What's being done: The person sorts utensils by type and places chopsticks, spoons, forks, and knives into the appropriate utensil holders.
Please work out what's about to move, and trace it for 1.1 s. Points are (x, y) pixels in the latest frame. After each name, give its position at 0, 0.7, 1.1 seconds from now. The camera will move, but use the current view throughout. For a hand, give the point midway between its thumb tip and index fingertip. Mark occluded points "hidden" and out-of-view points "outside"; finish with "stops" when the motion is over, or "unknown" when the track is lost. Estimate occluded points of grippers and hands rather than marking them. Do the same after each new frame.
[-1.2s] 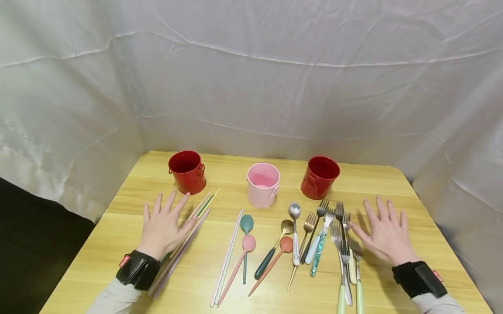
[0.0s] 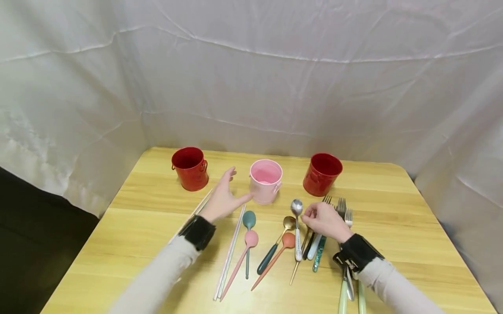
left hand: (245, 181) (267, 174) (268, 172)
right hand: (307, 219) (300, 227) (298, 228)

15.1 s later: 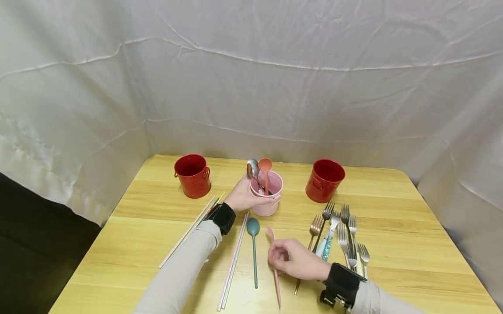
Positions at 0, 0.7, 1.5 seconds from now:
pink spoon: (274, 264) (296, 223) (286, 172)
right hand: (272, 262) (296, 225) (284, 178)

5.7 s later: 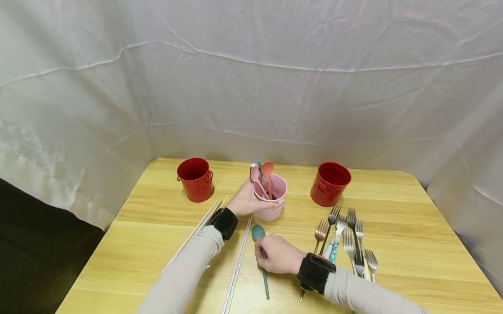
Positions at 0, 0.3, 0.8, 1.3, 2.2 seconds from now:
teal spoon: (263, 259) (265, 256) (275, 258) (289, 252) (292, 185)
right hand: (260, 258) (262, 257) (273, 255) (287, 249) (292, 188)

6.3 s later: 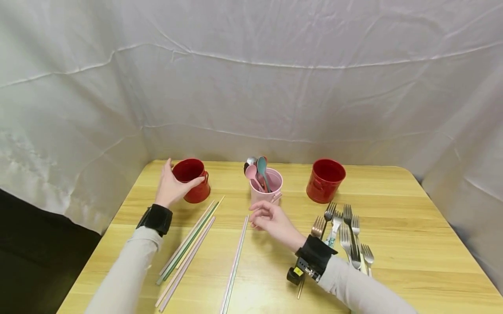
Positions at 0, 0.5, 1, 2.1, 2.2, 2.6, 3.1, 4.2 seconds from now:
red metal bucket: (191, 181) (192, 181) (192, 189) (206, 193) (207, 193) (211, 194) (210, 194) (210, 190)
left hand: (187, 166) (193, 172) (194, 182) (209, 186) (210, 187) (211, 185) (192, 214) (194, 246)
right hand: (253, 214) (250, 224) (243, 237) (250, 209) (249, 209) (242, 204) (221, 190) (211, 185)

